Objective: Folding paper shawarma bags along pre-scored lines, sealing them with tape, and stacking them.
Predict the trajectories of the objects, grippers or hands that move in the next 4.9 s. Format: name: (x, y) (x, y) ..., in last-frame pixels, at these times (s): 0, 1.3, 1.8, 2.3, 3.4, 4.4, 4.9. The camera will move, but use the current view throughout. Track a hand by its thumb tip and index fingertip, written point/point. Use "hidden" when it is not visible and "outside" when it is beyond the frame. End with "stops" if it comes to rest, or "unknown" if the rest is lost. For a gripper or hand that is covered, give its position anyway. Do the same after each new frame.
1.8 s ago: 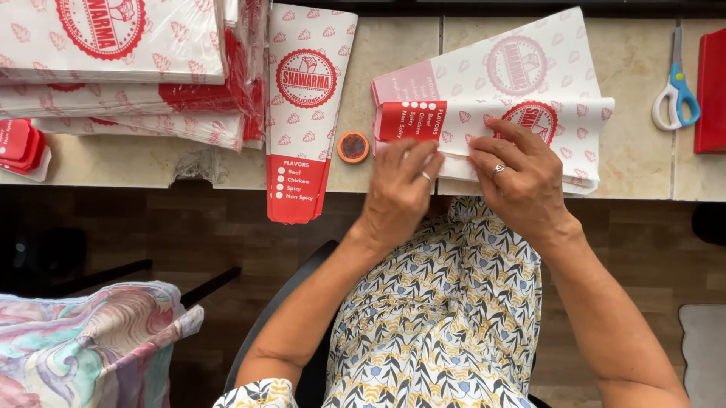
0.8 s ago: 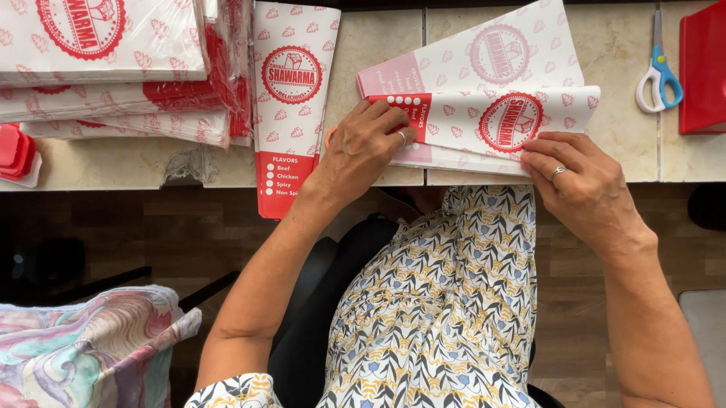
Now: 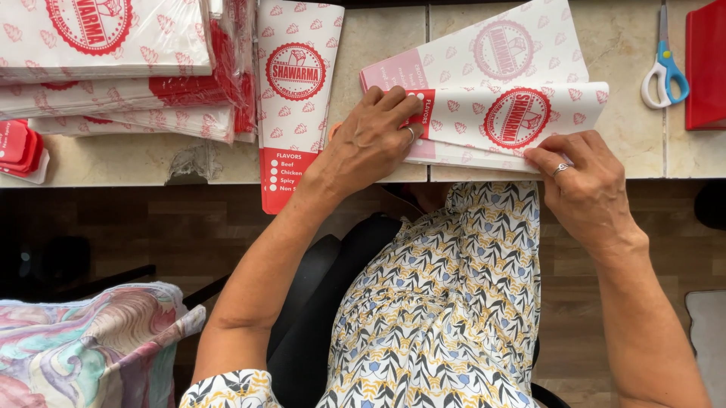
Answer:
small round orange cap: (336, 134) (336, 134) (333, 139) (415, 95) (366, 95) (548, 147) (617, 131)
left hand: (416, 123)/(401, 139) (468, 171)/(465, 136) (455, 165)/(472, 141) (429, 156)/(470, 136) (432, 167)/(471, 151) (422, 155)/(477, 138) (486, 195)/(475, 137)
right hand: (541, 148)/(531, 152) (495, 177)/(506, 155) (336, 160)/(339, 142) (426, 112)/(427, 102) (365, 113)/(362, 103) (539, 166)/(546, 143) (591, 142)/(597, 134)

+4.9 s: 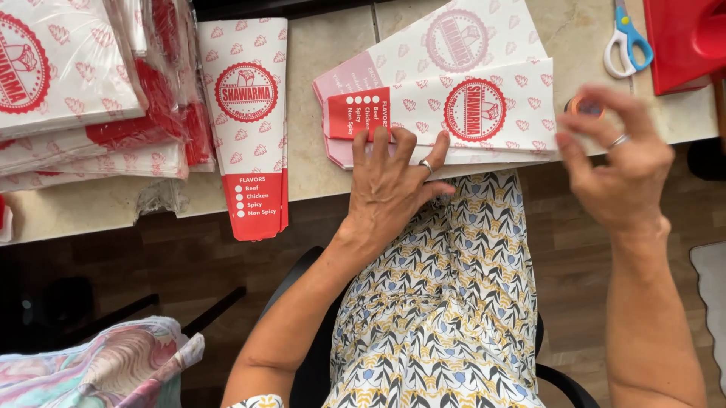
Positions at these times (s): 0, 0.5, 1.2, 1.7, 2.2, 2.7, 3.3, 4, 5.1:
red and white shawarma paper bag: (446, 111) (447, 115) (447, 114) (444, 113) (444, 116) (453, 111) (445, 113) (447, 114) (257, 126)
small round orange cap: (583, 110) (587, 113) (587, 113) (473, 75) (533, 72) (324, 100) (587, 75) (590, 81) (593, 84)
left hand: (461, 192)/(441, 134) (402, 137)/(425, 136) (412, 169)/(468, 141) (410, 173)/(468, 145) (410, 171)/(464, 145) (416, 180)/(469, 157) (440, 183)/(466, 143) (438, 144)/(453, 138) (277, 168)/(244, 148)
right hand: (560, 124)/(565, 115) (526, 148)/(529, 150) (529, 156)/(526, 148) (466, 87)/(466, 64) (529, 83)/(529, 65) (324, 114)/(318, 104) (576, 78)/(581, 61) (583, 84)/(588, 63) (587, 88)/(594, 68)

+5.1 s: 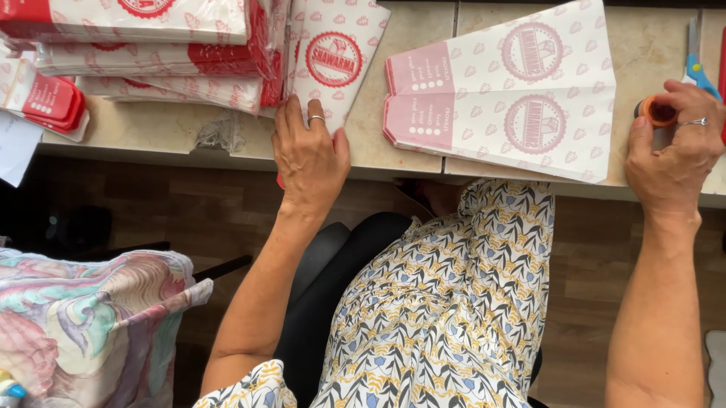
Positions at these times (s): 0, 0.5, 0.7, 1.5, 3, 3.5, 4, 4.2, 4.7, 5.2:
left hand: (333, 130)/(311, 102) (339, 125)/(303, 115) (357, 125)/(310, 113) (411, 150)/(392, 80) (417, 151)/(397, 112) (418, 151)/(399, 114) (418, 151)/(399, 115) (418, 147)/(399, 115) (417, 136)/(401, 113) (420, 138)/(402, 109)
right hand: (647, 120)/(659, 100) (619, 112)/(639, 98) (539, 157)/(553, 135) (561, 186)/(605, 126) (491, 157)/(500, 152) (496, 154)/(503, 153) (499, 152)/(501, 153) (500, 152)/(502, 152) (495, 148)/(503, 151) (461, 145)/(467, 147)

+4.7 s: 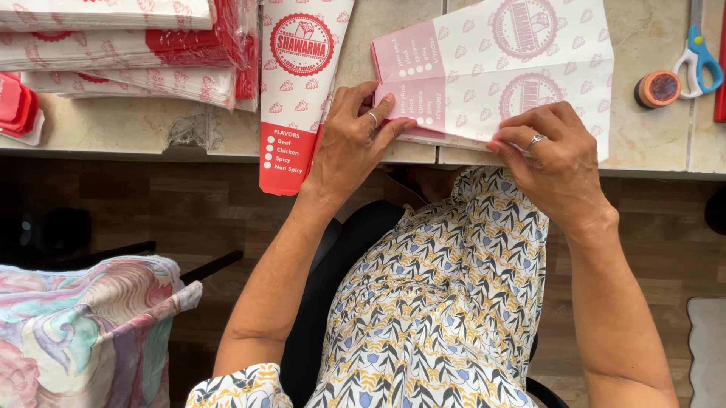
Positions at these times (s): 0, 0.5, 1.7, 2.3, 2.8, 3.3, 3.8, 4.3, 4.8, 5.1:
left hand: (409, 123)/(391, 99) (412, 125)/(391, 95) (401, 116)/(386, 121) (400, 116)/(386, 122) (425, 129)/(428, 121) (450, 169)/(460, 130) (446, 201)/(469, 130) (441, 204)/(479, 129) (441, 196)/(478, 131) (441, 195)/(477, 130)
right hand: (491, 133)/(500, 136) (456, 132)/(462, 133) (462, 125)/(465, 131) (460, 135)/(463, 126) (454, 133)/(467, 125) (500, 135)/(509, 128) (514, 138)/(530, 135) (531, 138)/(543, 129) (557, 138)/(577, 137) (578, 140)/(594, 135)

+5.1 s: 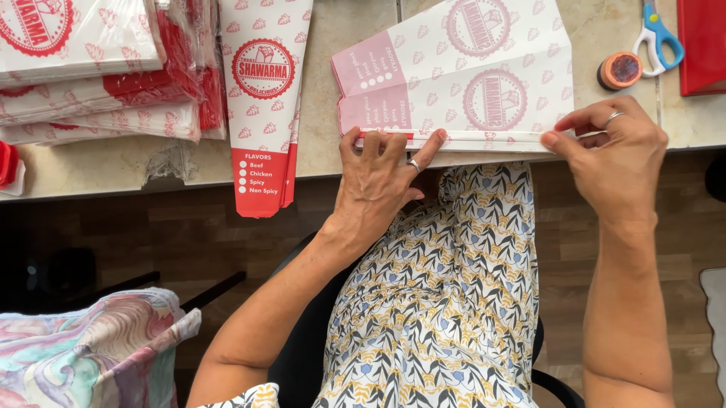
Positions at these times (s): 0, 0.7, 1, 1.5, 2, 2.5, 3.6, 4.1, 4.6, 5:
red and white shawarma paper bag: (459, 73) (460, 70) (459, 70) (457, 70) (455, 71) (451, 73) (449, 75) (441, 76) (449, 67) (452, 69)
small round orange cap: (619, 71) (481, 135) (572, 135) (568, 137) (459, 135) (400, 128) (326, 116) (310, 119) stops
left hand: (419, 199)/(442, 133) (422, 198)/(443, 131) (422, 195)/(442, 131) (424, 192)/(440, 133) (415, 160)/(405, 121) (426, 161)/(410, 122) (329, 122)/(325, 112) (402, 161)/(408, 146) (431, 155)/(418, 125) (432, 155)/(420, 126)
right hand: (546, 131)/(560, 124) (474, 143)/(475, 122) (561, 141)/(571, 128) (561, 135)/(568, 128) (443, 151)/(468, 101) (444, 152)/(452, 133) (447, 146)/(449, 142) (439, 129)/(455, 137) (445, 123)/(450, 120) (438, 8)/(437, 3)

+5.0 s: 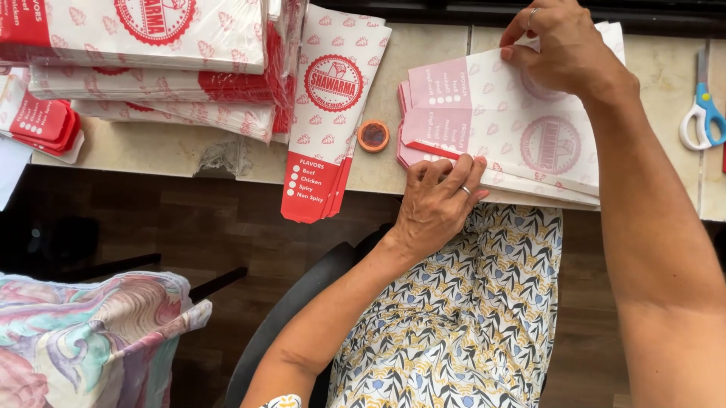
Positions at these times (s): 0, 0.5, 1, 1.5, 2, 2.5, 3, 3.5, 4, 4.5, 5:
red and white shawarma paper bag: (516, 110) (524, 141) (525, 143) (528, 145) (529, 143) (529, 143) (527, 142) (528, 141) (526, 138) (523, 140) (529, 139)
small round orange cap: (373, 136) (373, 136) (373, 136) (373, 136) (373, 136) (373, 136) (373, 136) (373, 136) (373, 136) (369, 129) (451, 114)
left hand: (488, 188)/(483, 159) (488, 190)/(483, 162) (449, 149)/(446, 158) (432, 147)/(433, 166) (432, 145)/(437, 159) (442, 143)/(439, 158) (445, 140)/(450, 152) (460, 152)/(468, 159) (497, 216)/(517, 156) (475, 178)/(509, 168) (467, 179)/(519, 154)
right hand: (507, 52)/(506, 47) (504, 158)/(507, 161) (499, 164)/(501, 168) (562, 178)/(566, 181) (564, 181)/(567, 178) (574, 182)/(578, 181) (589, 185)/(584, 186) (604, 188)/(564, 186) (554, 202)/(565, 182) (366, 140)/(369, 131) (445, 121)/(436, 107)

